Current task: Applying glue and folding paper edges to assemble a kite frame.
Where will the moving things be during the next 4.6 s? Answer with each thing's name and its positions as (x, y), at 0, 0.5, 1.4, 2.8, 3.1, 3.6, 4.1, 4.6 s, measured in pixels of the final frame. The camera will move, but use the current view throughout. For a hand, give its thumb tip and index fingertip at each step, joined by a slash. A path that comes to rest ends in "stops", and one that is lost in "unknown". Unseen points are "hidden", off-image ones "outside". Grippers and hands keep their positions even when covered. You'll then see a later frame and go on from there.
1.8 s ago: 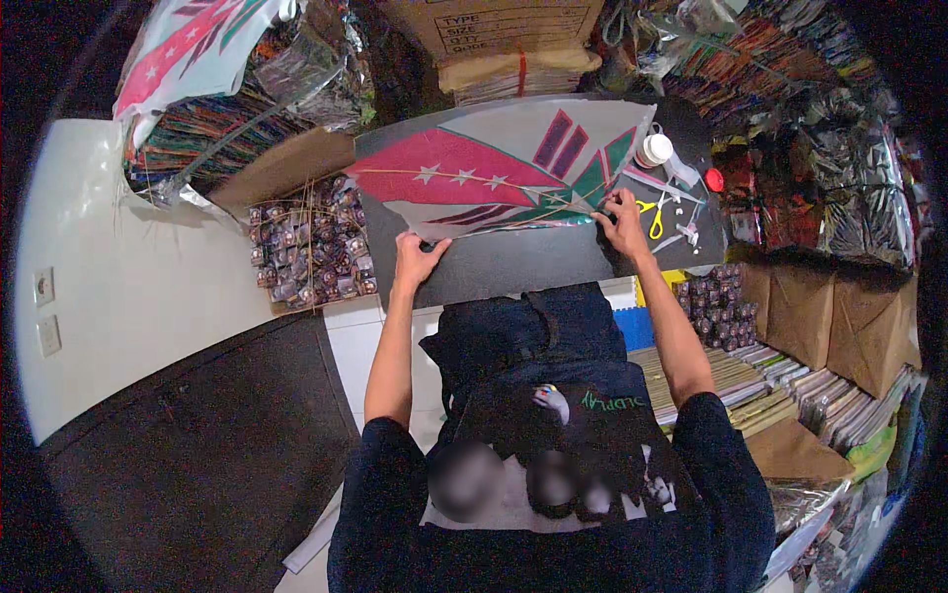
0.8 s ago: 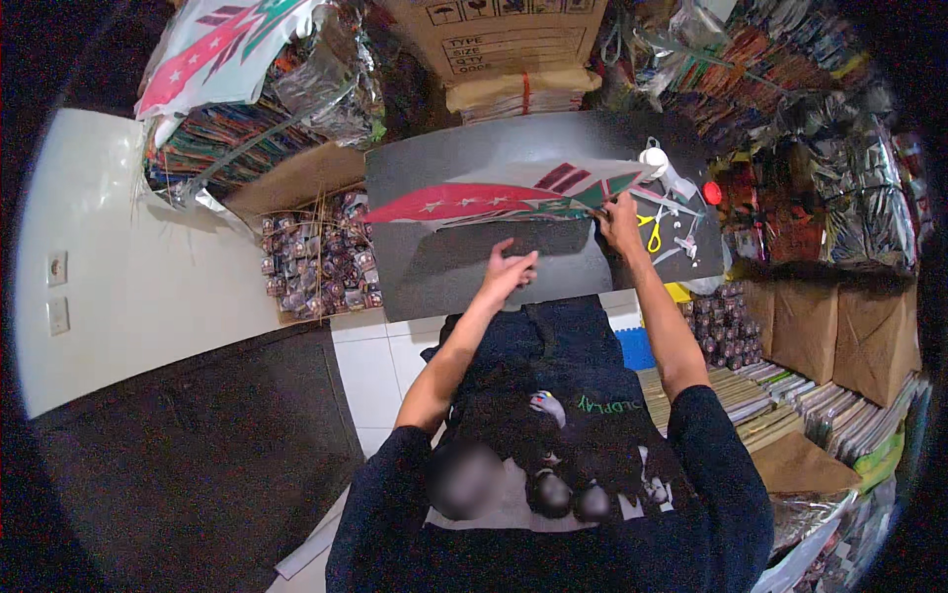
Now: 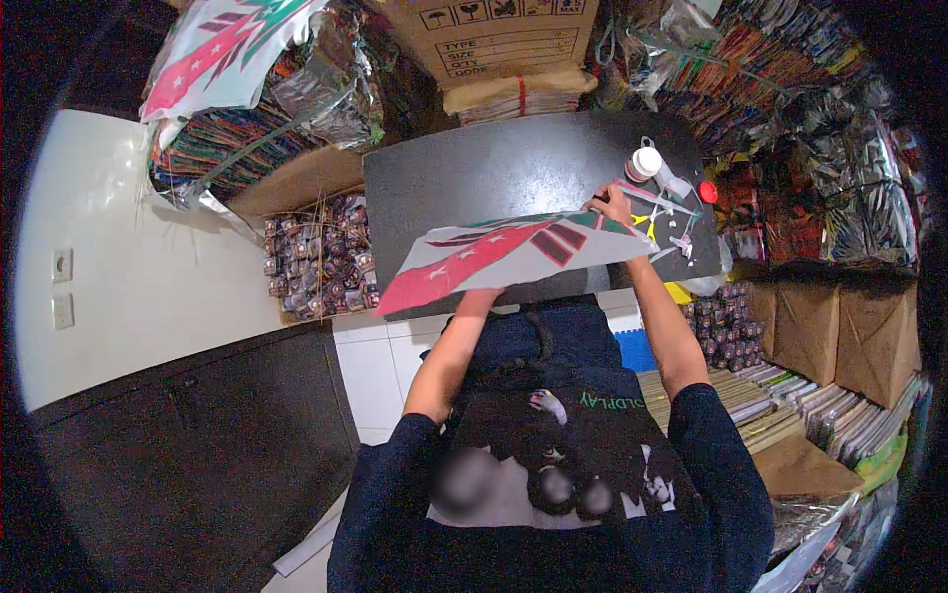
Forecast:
white paper kite with pink and green star design: (507, 252) (516, 278) (525, 284) (526, 272) stops
left hand: (506, 237)/(513, 231) (393, 212)/(397, 209) (462, 238)/(449, 213) (491, 215)/(445, 217) (503, 212)/(444, 217) (508, 210)/(446, 218) (495, 211)/(448, 218) (471, 222)/(448, 220)
right hand: (591, 220)/(590, 210) (596, 220)/(589, 213) (604, 222)/(596, 211) (571, 210)/(596, 209) (562, 207)/(596, 208) (559, 208)/(602, 209) (556, 211)/(603, 210) (563, 209)/(595, 209)

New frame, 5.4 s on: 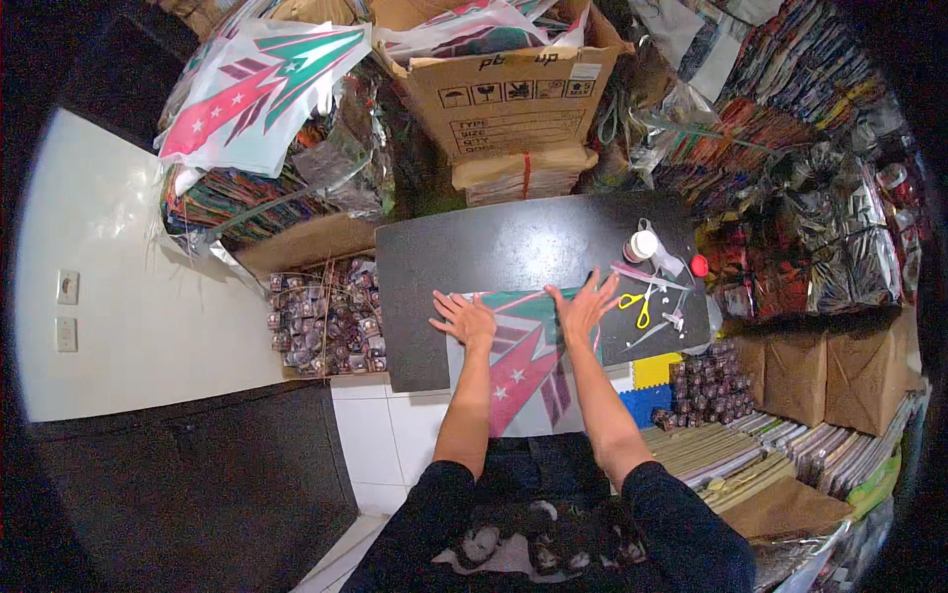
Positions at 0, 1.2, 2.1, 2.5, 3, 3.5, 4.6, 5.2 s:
white paper kite with pink and green star design: (527, 351) (507, 334) (507, 243) (508, 262) stops
left hand: (475, 296)/(451, 296) (437, 278)/(436, 272) (456, 328)/(453, 321) (482, 350)/(474, 332) (496, 360)/(490, 326) (476, 360)/(473, 327) (483, 364)/(477, 333) unknown
right hand: (548, 289)/(601, 269) (598, 253)/(595, 253) (601, 314)/(598, 301) (571, 333)/(573, 310) (537, 356)/(541, 319) (560, 351)/(572, 317) (594, 331)/(612, 312) (581, 333)/(595, 312)

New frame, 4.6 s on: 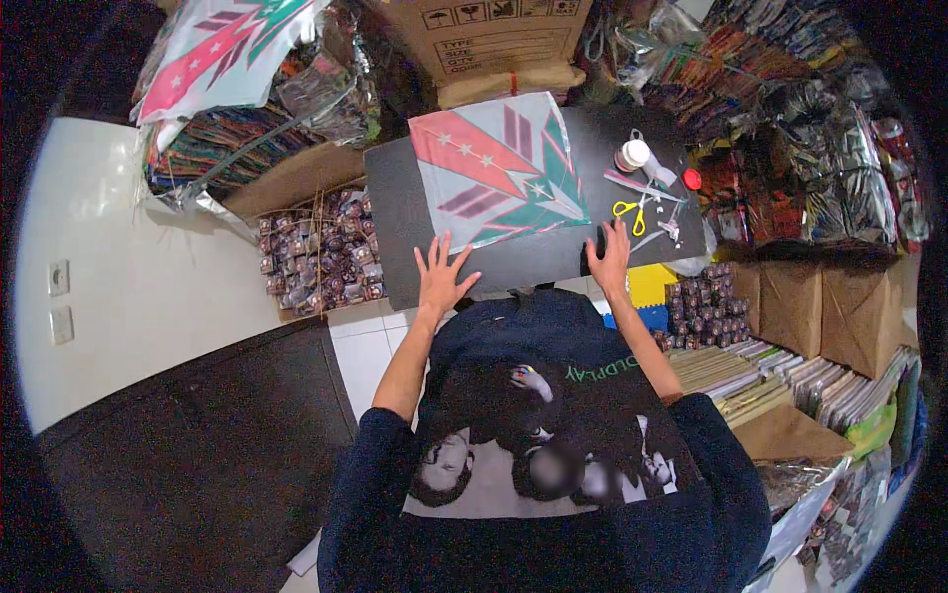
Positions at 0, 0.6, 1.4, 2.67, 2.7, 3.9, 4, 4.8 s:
right hand: (589, 241)/(606, 222) (576, 242)/(589, 222) (589, 236)/(596, 222) (622, 168)/(634, 143) (622, 167)/(635, 142) (504, 274)/(482, 242) (504, 274)/(481, 243) (511, 265)/(486, 239)

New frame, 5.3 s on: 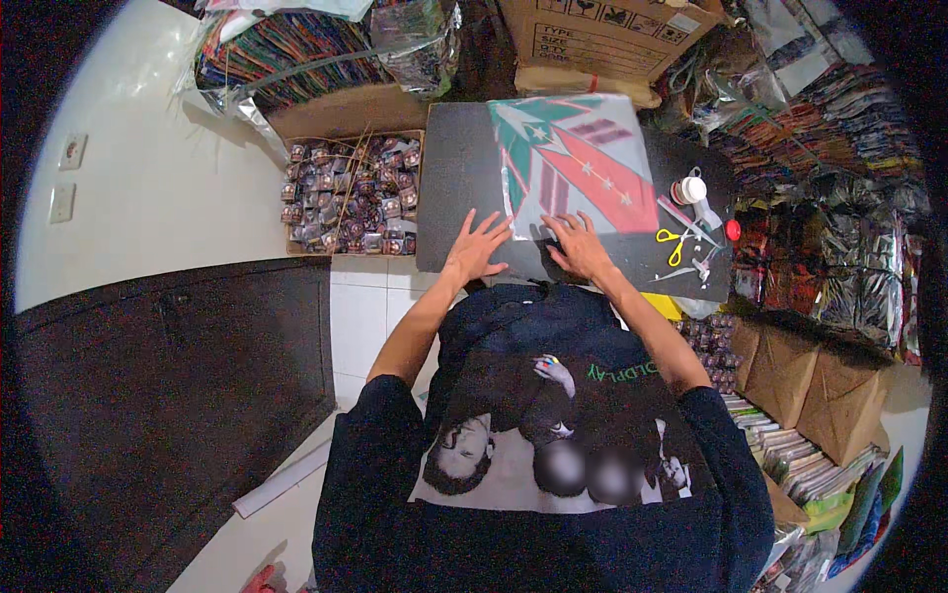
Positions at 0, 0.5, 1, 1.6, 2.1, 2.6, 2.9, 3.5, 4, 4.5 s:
white paper kite with pink and green star design: (572, 163) (594, 196) (594, 197) (594, 197) (591, 195) (591, 197) (590, 200) (594, 183) stops
right hand: (551, 252)/(544, 216) (526, 266)/(508, 231) (526, 267)/(508, 230) (539, 275)/(519, 243) (544, 280)/(523, 247) (565, 257)/(562, 227) (660, 205)/(681, 186) (679, 194)/(703, 175) (551, 263)/(547, 225) (555, 264)/(547, 227)

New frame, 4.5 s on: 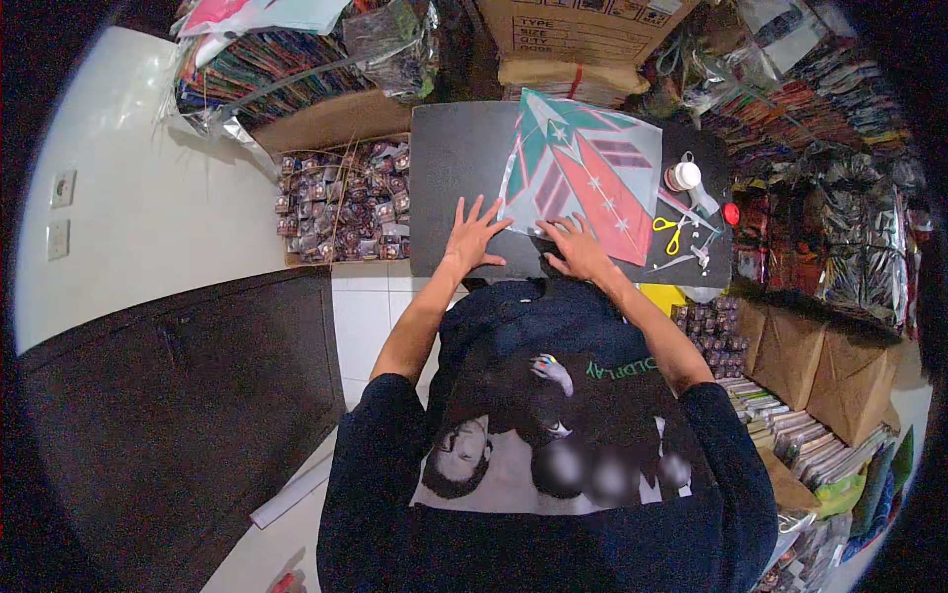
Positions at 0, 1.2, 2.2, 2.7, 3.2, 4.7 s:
right hand: (549, 259)/(539, 222) (544, 259)/(534, 222) (577, 273)/(567, 233) (584, 276)/(573, 238) (666, 186)/(691, 163) (594, 275)/(592, 239)

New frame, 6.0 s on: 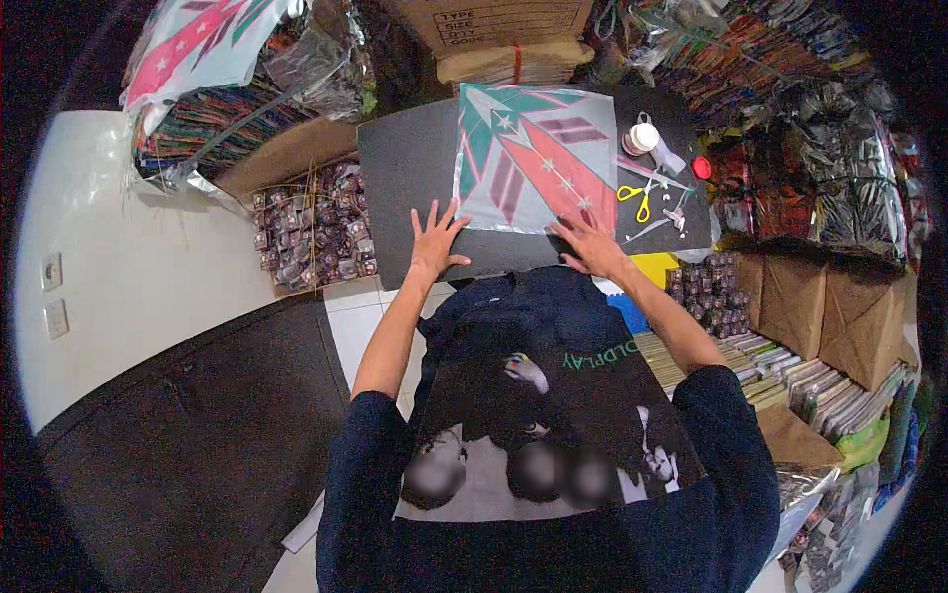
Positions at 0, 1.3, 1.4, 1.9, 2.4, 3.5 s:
right hand: (567, 257)/(553, 224) (611, 266)/(606, 230) (611, 266)/(606, 231) (612, 267)/(608, 235) (634, 225)/(642, 199) (617, 198)/(632, 168)

